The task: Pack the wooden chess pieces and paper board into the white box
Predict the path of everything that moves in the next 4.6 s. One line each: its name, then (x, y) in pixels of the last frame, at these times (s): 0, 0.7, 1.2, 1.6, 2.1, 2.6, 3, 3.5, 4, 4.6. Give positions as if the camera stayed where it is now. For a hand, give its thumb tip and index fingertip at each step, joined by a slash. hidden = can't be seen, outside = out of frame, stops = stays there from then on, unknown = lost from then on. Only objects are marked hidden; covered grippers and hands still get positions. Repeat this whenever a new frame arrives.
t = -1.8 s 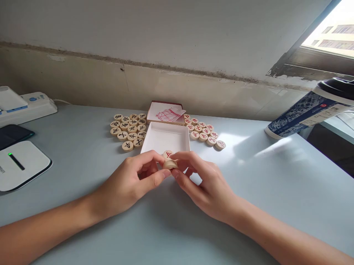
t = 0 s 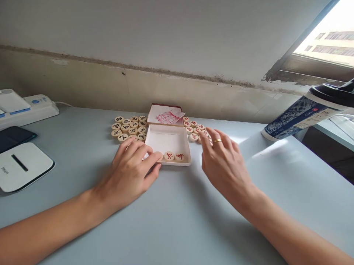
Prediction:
wooden chess piece with red character: hidden (214, 150) (174, 173) (171, 162) (170, 163) (170, 160) (169, 165) (169, 169) (150, 146) (148, 148)
left hand: (156, 162)/(160, 159) (162, 187)/(175, 186) (172, 171)/(171, 181) (167, 163)/(169, 170) (165, 158)/(159, 181) (167, 167)/(167, 173) (166, 171)/(167, 178) (170, 175)/(172, 165) (148, 149)/(150, 142) (155, 169)/(165, 163)
right hand: (210, 148)/(201, 132) (222, 154)/(222, 159) (176, 180)/(170, 172) (175, 162)/(170, 167) (175, 168)/(172, 165) (176, 168)/(173, 161) (175, 169)/(174, 166) (180, 172)/(172, 173) (186, 167)/(177, 168) (208, 149)/(204, 146)

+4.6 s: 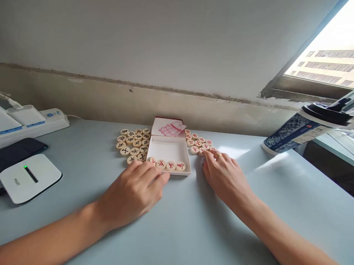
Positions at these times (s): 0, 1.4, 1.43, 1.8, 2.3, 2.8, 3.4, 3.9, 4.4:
wooden chess piece with red character: (152, 160) (152, 160) (152, 160) (152, 160) (152, 160) (153, 163) (154, 168) stops
wooden chess piece with red cross-like character: (210, 153) (172, 179) (172, 179) (173, 180) (173, 185) (174, 199) (173, 196) (172, 196) (174, 190)
left hand: (159, 182)/(168, 176) (173, 180)/(166, 194) (173, 180)/(165, 195) (170, 178)/(163, 197) (170, 193)/(156, 206) (157, 174)/(157, 165) (162, 184)/(167, 176) (163, 176)/(168, 169) (169, 194)/(156, 210)
right hand: (210, 162)/(206, 159) (175, 184)/(172, 185) (176, 184)/(173, 185) (180, 187)/(177, 186) (176, 196)/(176, 191) (183, 211)/(177, 206) (182, 207)/(175, 202) (179, 206)/(175, 202) (181, 201)/(175, 192)

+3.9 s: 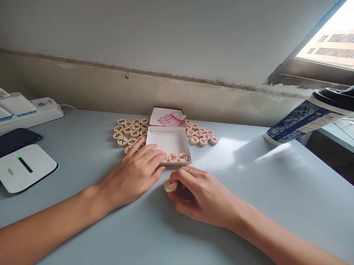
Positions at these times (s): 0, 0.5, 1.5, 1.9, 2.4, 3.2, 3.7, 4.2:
wooden chess piece with red cross-like character: (170, 185) (172, 179) (171, 170) (171, 183) (171, 180) (173, 175) (173, 173) (172, 179)
left hand: (162, 166)/(167, 159) (167, 184)/(154, 199) (170, 176)/(165, 188) (168, 192)/(156, 197) (171, 199)/(165, 201) (167, 174)/(159, 194) (167, 173)/(162, 187) (169, 172)/(156, 190)
right hand: (177, 196)/(174, 191) (179, 190)/(173, 182) (178, 180)/(174, 178) (185, 195)/(182, 195) (172, 188)/(175, 181) (174, 185)/(169, 169) (174, 182)/(168, 167) (182, 179)/(168, 170)

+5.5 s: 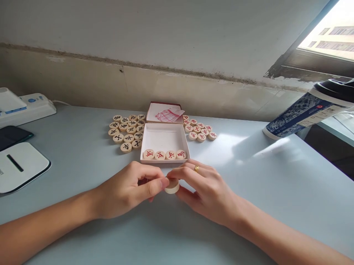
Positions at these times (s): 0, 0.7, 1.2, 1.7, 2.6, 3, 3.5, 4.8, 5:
wooden chess piece with red cross-like character: (172, 186) (168, 170) (169, 171) (168, 170) (170, 173) (169, 174) (167, 168) (177, 153) (185, 142)
left hand: (170, 181)/(152, 199) (168, 175)/(163, 175) (167, 169)/(167, 175) (169, 176)/(156, 178) (170, 181)/(159, 179) (168, 172)/(166, 181) (168, 172)/(168, 175) (166, 168)/(166, 164) (163, 180)/(167, 180)
right hand: (176, 180)/(172, 185) (175, 176)/(169, 171) (176, 178)/(169, 174) (174, 179)/(171, 178) (176, 182)/(177, 177) (177, 179)/(178, 181) (174, 178)/(173, 176) (184, 156)/(182, 151) (191, 144)/(190, 146)

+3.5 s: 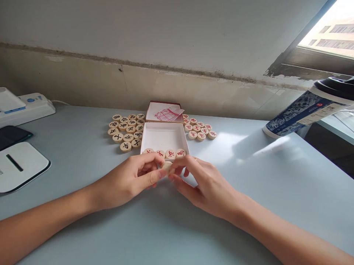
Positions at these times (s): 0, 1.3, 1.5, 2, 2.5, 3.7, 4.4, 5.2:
wooden chess piece with red cross-like character: (167, 167) (176, 152) (184, 141) (181, 144) (172, 139) (181, 139) (181, 142) hidden
left hand: (168, 170)/(168, 174) (165, 167)/(166, 163) (163, 179)/(167, 178) (160, 184)/(168, 186) (157, 175)/(170, 168) (157, 172)/(169, 156) stops
right hand: (174, 177)/(172, 174) (183, 155)/(182, 150) (191, 143)/(190, 144) (187, 144)/(187, 145) (187, 147)/(181, 144) (179, 156)/(177, 142) (181, 153)/(181, 149) (177, 161)/(177, 151)

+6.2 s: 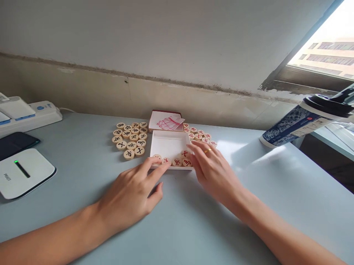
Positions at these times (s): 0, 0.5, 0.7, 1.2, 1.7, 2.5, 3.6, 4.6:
wooden chess piece with red character: hidden hidden hidden (173, 183) (170, 176) (171, 174) (172, 179) (170, 183)
left hand: (158, 180)/(170, 163) (157, 180)/(169, 163) (157, 179)/(170, 162) (171, 182)/(163, 194) (167, 170)/(158, 188) (171, 178)/(168, 178) (170, 188)/(164, 192) (169, 188)/(160, 195)
right hand: (194, 155)/(187, 147) (203, 154)/(203, 156) (205, 153)/(203, 155) (170, 194)/(168, 181) (174, 183)/(176, 185) (174, 177)/(171, 178) (175, 190)/(180, 184) (169, 192)/(160, 180)

